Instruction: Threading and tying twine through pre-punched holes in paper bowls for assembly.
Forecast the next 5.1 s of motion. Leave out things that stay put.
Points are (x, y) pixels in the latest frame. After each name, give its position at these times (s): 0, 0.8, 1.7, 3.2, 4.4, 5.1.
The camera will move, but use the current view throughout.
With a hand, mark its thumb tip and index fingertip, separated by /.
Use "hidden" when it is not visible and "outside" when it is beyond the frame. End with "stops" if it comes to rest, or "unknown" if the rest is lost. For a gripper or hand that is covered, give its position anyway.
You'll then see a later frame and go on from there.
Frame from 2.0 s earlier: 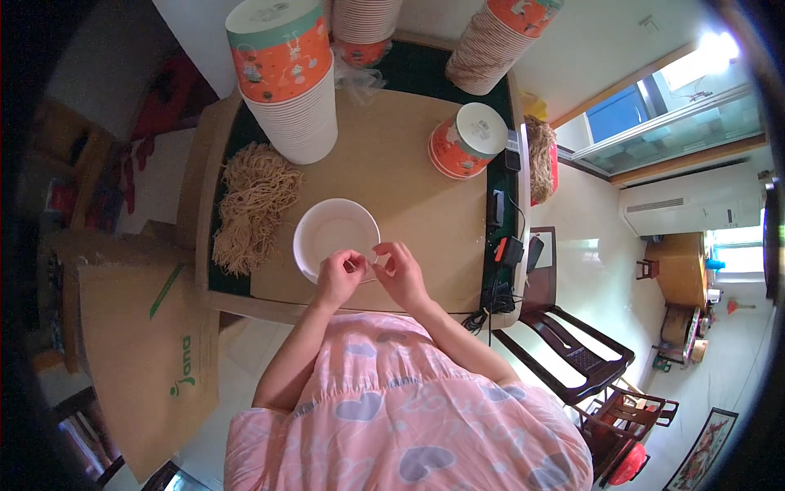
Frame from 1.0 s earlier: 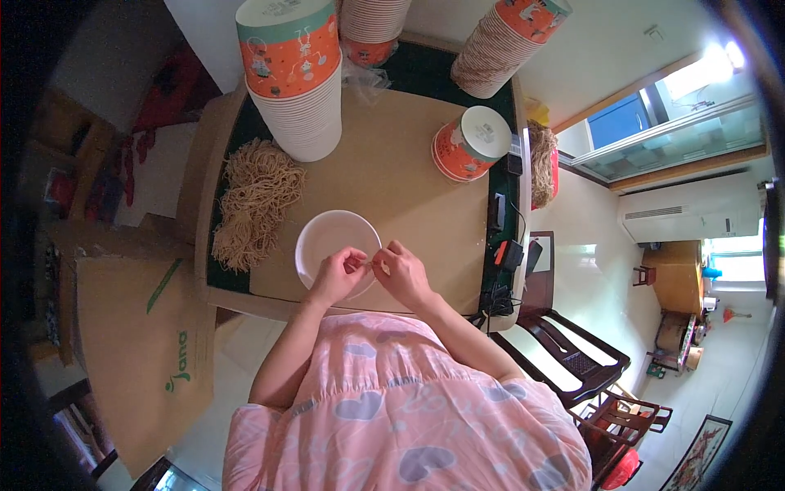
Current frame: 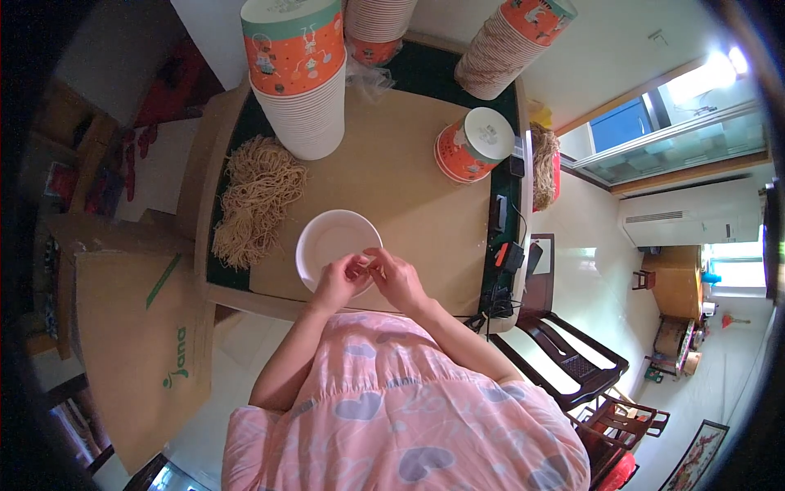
orange paper bowl with white interior: (339, 249) (337, 249) (341, 252) (337, 254) (396, 245) (400, 236)
strand of tan twine: (365, 264) (365, 267) (364, 269) (370, 267) (344, 246) (379, 203)
left hand: (365, 271)/(363, 264) (357, 271)/(356, 267) (358, 269)/(361, 270) (364, 270)/(362, 268) (314, 286)/(319, 281) (308, 332)/(310, 322)
right hand: (373, 269)/(369, 254) (371, 270)/(369, 255) (372, 271)/(371, 267) (375, 275)/(376, 271) (398, 204)/(397, 199) (427, 312)/(422, 296)

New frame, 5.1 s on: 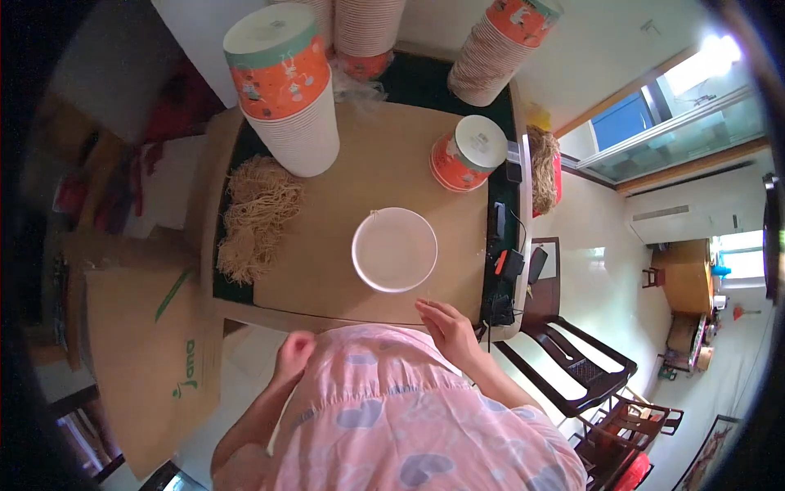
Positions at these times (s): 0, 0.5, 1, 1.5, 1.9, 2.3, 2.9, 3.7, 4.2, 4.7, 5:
orange paper bowl with white interior: (394, 249) (394, 249) (394, 249) (394, 249) (386, 237) (368, 240) (360, 241) (359, 245) (357, 260) stops
strand of tan twine: (372, 217) (368, 301) (387, 286) (390, 290) (401, 279) (345, 236) (348, 242) (348, 245) (351, 258) stops
left hand: (311, 343)/(313, 333) (292, 372)/(293, 368) (294, 368)/(295, 367) (328, 294)/(331, 293) (400, 279)/(400, 271) (366, 264)/(368, 259) (372, 278)/(378, 270) (376, 282)/(382, 273) (388, 281)/(390, 278) (380, 277)/(381, 274) (388, 279)/(389, 276)
right hand: (422, 322)/(417, 306) (393, 341)/(387, 330) (408, 310)/(405, 312) (405, 308)/(401, 311) (415, 285)/(411, 287) (384, 275)/(383, 273) (385, 278)/(381, 276) (386, 278)/(381, 276) (393, 284)/(389, 282) (410, 278)/(409, 274) (407, 286)/(406, 282)

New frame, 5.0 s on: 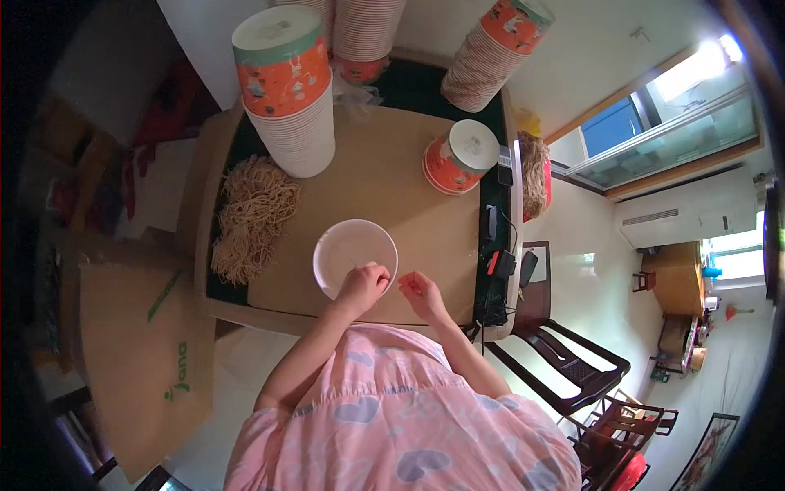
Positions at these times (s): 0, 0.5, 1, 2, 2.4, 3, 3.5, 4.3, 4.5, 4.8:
strand of tan twine: (350, 259) (351, 261) (349, 260) (351, 262) (352, 263) (377, 286) (377, 282) (378, 275) (391, 259) (371, 289)
left hand: (383, 279)/(384, 276) (380, 280)/(381, 274) (381, 278)/(380, 277) (383, 279)/(384, 277) (381, 278)/(379, 277) (378, 278)/(383, 276) (366, 286)/(369, 275) (359, 297)/(363, 291) (357, 302)/(361, 292) (362, 291)/(367, 288)
right hand: (401, 286)/(400, 283) (393, 290)/(392, 286) (394, 287)/(395, 282) (392, 288)/(393, 284) (394, 289)/(396, 283) (374, 308)/(372, 282) (374, 290)/(371, 280) (396, 256)/(393, 245) (390, 269)/(390, 253) (374, 304)/(376, 288)

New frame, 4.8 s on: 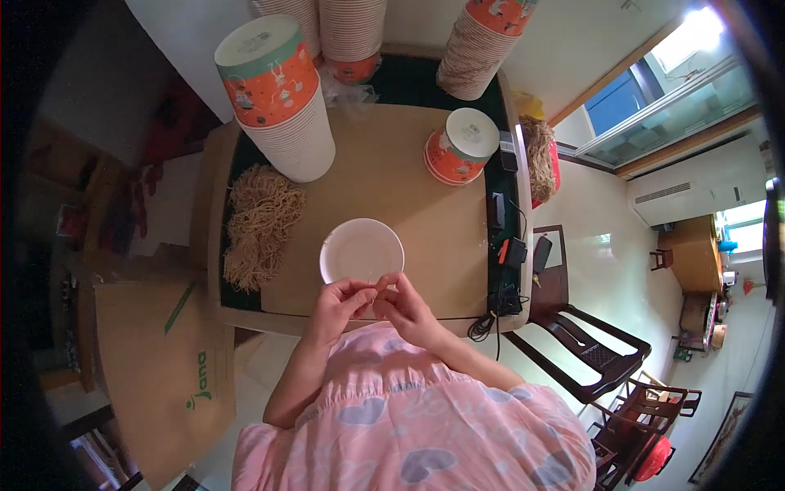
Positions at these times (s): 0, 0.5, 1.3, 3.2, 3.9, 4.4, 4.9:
left hand: (367, 289)/(372, 286) (343, 271)/(348, 292) (367, 297)/(364, 304) (370, 291)/(369, 296) (372, 298)/(367, 297) (377, 275)/(377, 263) (371, 279)/(378, 259)
right hand: (380, 301)/(380, 286) (381, 295)/(381, 294) (378, 303)/(377, 299) (383, 298)/(384, 293) (395, 294)/(396, 292) (387, 276)/(390, 273) (388, 269)/(392, 267)

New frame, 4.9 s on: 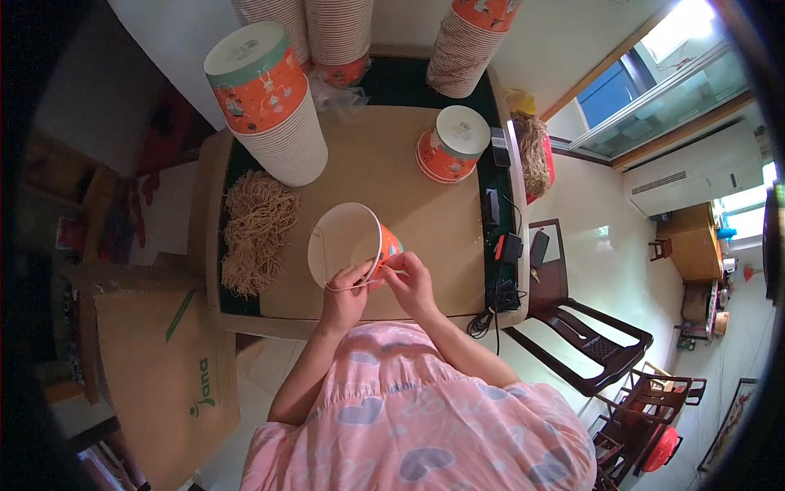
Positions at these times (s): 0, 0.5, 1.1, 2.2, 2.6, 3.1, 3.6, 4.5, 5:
orange paper bowl with white interior: (352, 247) (351, 266) stops
strand of tan twine: (359, 285) (378, 279) (396, 281) (391, 277) (392, 277) (388, 275) (377, 275) (388, 273) (392, 271)
left hand: (368, 279)/(374, 259) (384, 280)/(386, 262) (392, 277)/(391, 278) (377, 276)/(380, 271) (384, 284)/(382, 279) (385, 278)/(381, 278) (379, 278)/(374, 275) (391, 279)/(385, 278) (385, 275)/(381, 276)
right hand: (384, 269)/(388, 266) (395, 273)/(397, 273) (400, 280)/(400, 282) (408, 274)/(404, 272) (407, 270)/(404, 267) (395, 273)/(392, 267) (384, 276)/(383, 272) (391, 273)/(391, 268) (394, 264)/(400, 264)

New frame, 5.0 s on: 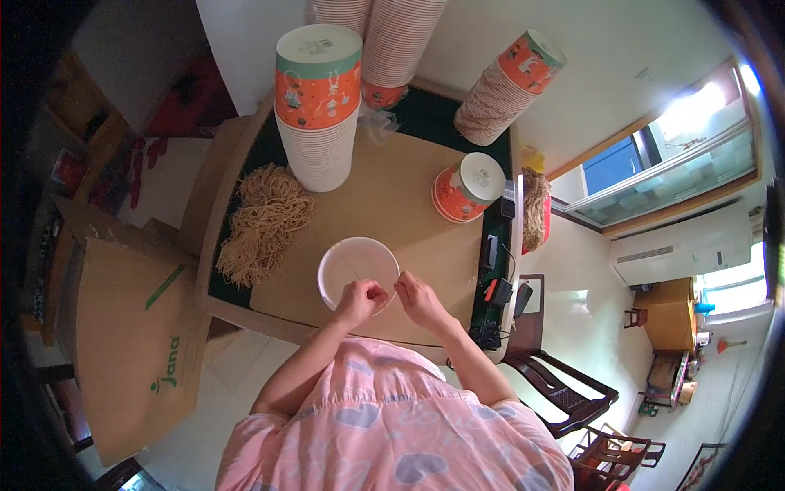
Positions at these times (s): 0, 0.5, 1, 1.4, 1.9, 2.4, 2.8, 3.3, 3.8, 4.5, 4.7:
left hand: (384, 295)/(379, 295) (368, 307)/(379, 300) (373, 298)/(373, 296) (379, 288)/(380, 294) (376, 289)/(380, 291) (373, 292)/(378, 290) stops
right hand: (396, 286)/(401, 287) (395, 288)/(395, 287) (392, 290)/(393, 288) (387, 296)/(389, 293) (388, 297)/(386, 291) (386, 297)/(387, 293) stops

